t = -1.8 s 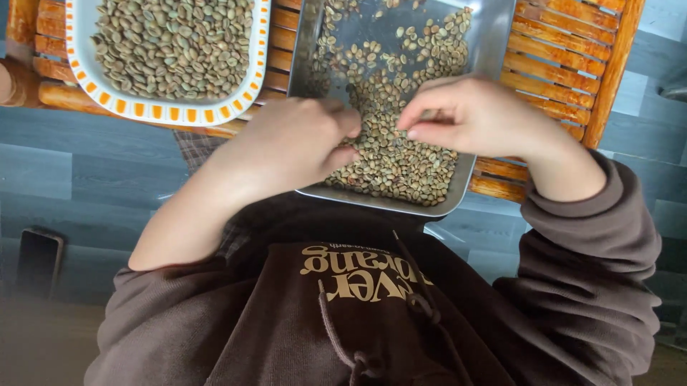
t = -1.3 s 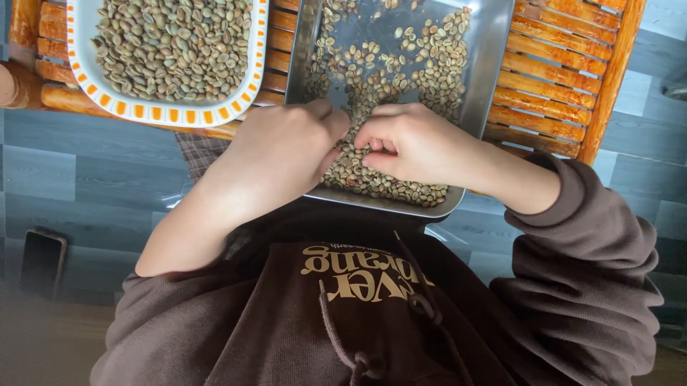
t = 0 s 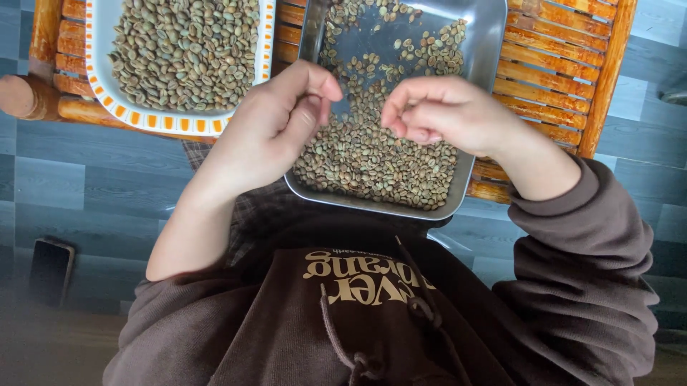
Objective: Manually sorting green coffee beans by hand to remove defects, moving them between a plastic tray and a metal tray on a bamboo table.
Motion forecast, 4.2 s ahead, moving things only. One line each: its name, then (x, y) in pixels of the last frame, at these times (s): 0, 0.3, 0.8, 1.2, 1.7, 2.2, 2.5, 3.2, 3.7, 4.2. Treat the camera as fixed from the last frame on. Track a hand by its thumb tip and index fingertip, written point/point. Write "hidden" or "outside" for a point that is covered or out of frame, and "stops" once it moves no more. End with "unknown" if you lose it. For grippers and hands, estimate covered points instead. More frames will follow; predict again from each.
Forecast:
left hand: (306, 105)/(336, 97) (347, 153)/(338, 150) (351, 132)/(344, 133) (369, 132)/(376, 129) (369, 131)/(377, 127) (367, 139)/(371, 136) (394, 104)/(405, 117) outside (212, 34)/(217, 19) (211, 30)/(211, 20)
right hand: (412, 120)/(390, 124) (381, 150)/(374, 148) (390, 136)/(382, 137) (403, 127)/(397, 127) (404, 136)/(398, 133) (401, 146)/(400, 141) (432, 113)/(419, 107) (435, 100)/(405, 102) (429, 107)/(401, 108) (428, 111)/(402, 113)

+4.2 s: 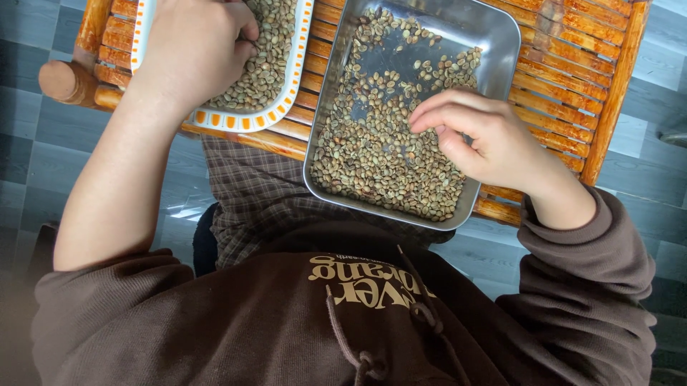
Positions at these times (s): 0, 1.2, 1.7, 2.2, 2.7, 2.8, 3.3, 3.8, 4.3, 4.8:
left hand: (243, 44)/(245, 35) (390, 182)/(408, 180) (347, 121)/(365, 113) (357, 132)/(362, 128) (379, 163)/(387, 157) (379, 160)/(386, 156) (358, 114)/(380, 110) (371, 165)/(374, 153) (369, 133)/(365, 131) (371, 157)/(371, 149)
right hand: (443, 131)/(419, 131) (452, 145)/(436, 141) (419, 148)/(409, 139) (393, 172)/(389, 162) (418, 149)/(416, 146) (435, 141)/(430, 133) (400, 165)/(396, 159) (413, 136)/(405, 137) (396, 166)/(387, 160) (418, 130)/(411, 136)

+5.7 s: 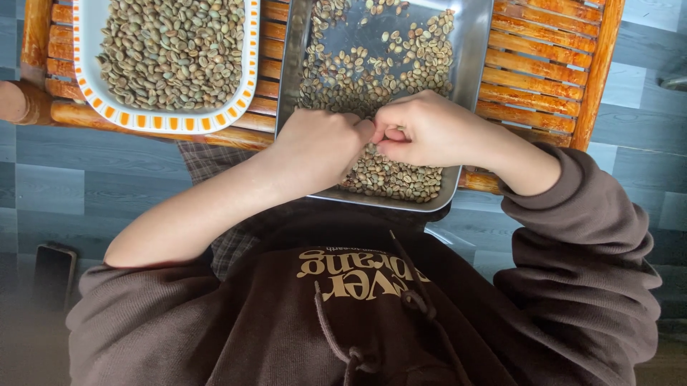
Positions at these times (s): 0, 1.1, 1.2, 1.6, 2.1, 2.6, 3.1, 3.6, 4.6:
left hand: (355, 144)/(356, 138) (333, 121)/(327, 112) (327, 121)/(327, 113) (318, 82)/(335, 77) (337, 125)/(337, 114) (330, 110)/(333, 109) (348, 127)/(353, 124) (347, 128)/(338, 123) (349, 57)/(383, 92)
right hand: (388, 147)/(385, 145) (428, 74)/(421, 73) (428, 71)/(418, 67) (368, 120)/(361, 113) (397, 86)/(392, 88) (376, 131)/(364, 127) (378, 113)/(377, 112) (373, 130)/(369, 126) (417, 65)/(380, 70)

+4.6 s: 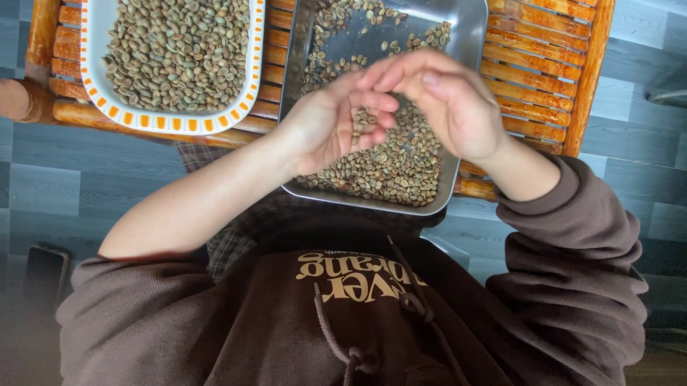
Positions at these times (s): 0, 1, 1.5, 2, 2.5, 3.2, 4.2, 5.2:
left hand: (354, 66)/(387, 101) (329, 112)/(329, 112) (344, 153)/(349, 145) (342, 145)/(347, 143) (345, 136)/(349, 144) (331, 130)/(322, 128) (314, 95)/(309, 94) (337, 93)/(347, 89)
right hand: (421, 76)/(385, 79) (386, 130)/(370, 129) (378, 146)/(374, 143) (382, 144)/(378, 148) (384, 155)/(379, 155) (365, 143)/(364, 145) (359, 144)/(355, 144) (378, 135)/(369, 132)

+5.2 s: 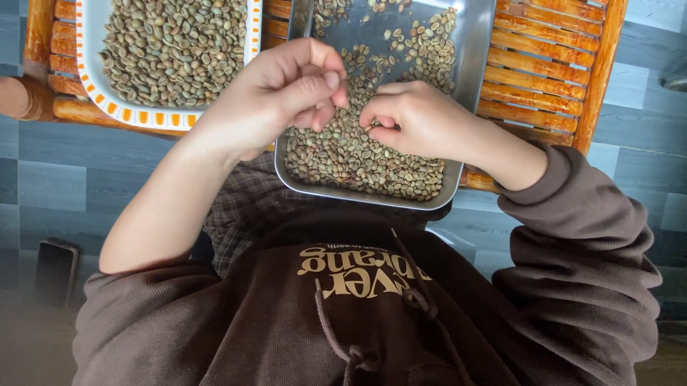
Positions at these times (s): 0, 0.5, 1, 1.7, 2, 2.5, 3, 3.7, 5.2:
left hand: (334, 86)/(343, 81) (333, 100)/(333, 88) (313, 77)/(307, 69) (316, 91)/(308, 85) (327, 108)/(320, 106) (347, 123)/(354, 114) (341, 87)/(333, 90) (343, 127)/(349, 123) (342, 119)/(344, 112)
right hand: (378, 129)/(369, 126) (387, 100)/(383, 100) (357, 128)/(348, 120) (351, 139)/(343, 133) (358, 125)/(360, 127) (380, 105)/(380, 101) (379, 120)/(376, 120) (380, 111)/(385, 116) (378, 119)/(381, 119)

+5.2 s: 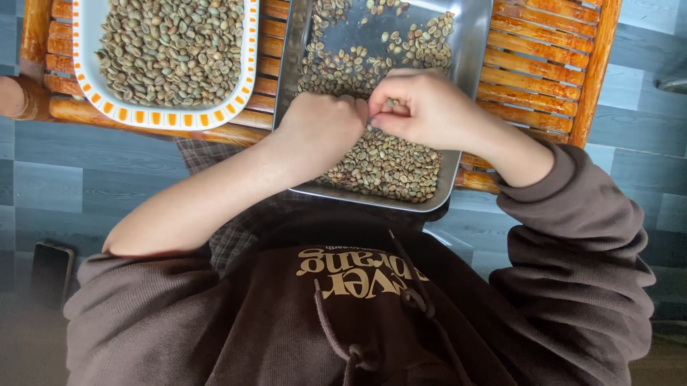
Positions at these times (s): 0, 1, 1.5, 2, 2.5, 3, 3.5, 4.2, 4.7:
small handful of green coffee beans: hidden hidden hidden hidden (334, 105) (195, 20) (196, 26) (187, 10) hidden
left hand: (343, 120)/(344, 114) (344, 120)/(349, 113) (344, 90)/(358, 85) (379, 118)/(388, 123) (343, 57)/(366, 90) outside outside outside outside
right hand: (378, 121)/(381, 120) (392, 104)/(385, 101) (403, 141)/(392, 138) (397, 119)/(396, 124) (429, 61)/(397, 55) (356, 26)/(334, 24) (225, 16)/(198, 11) outside (412, 47)/(387, 49)

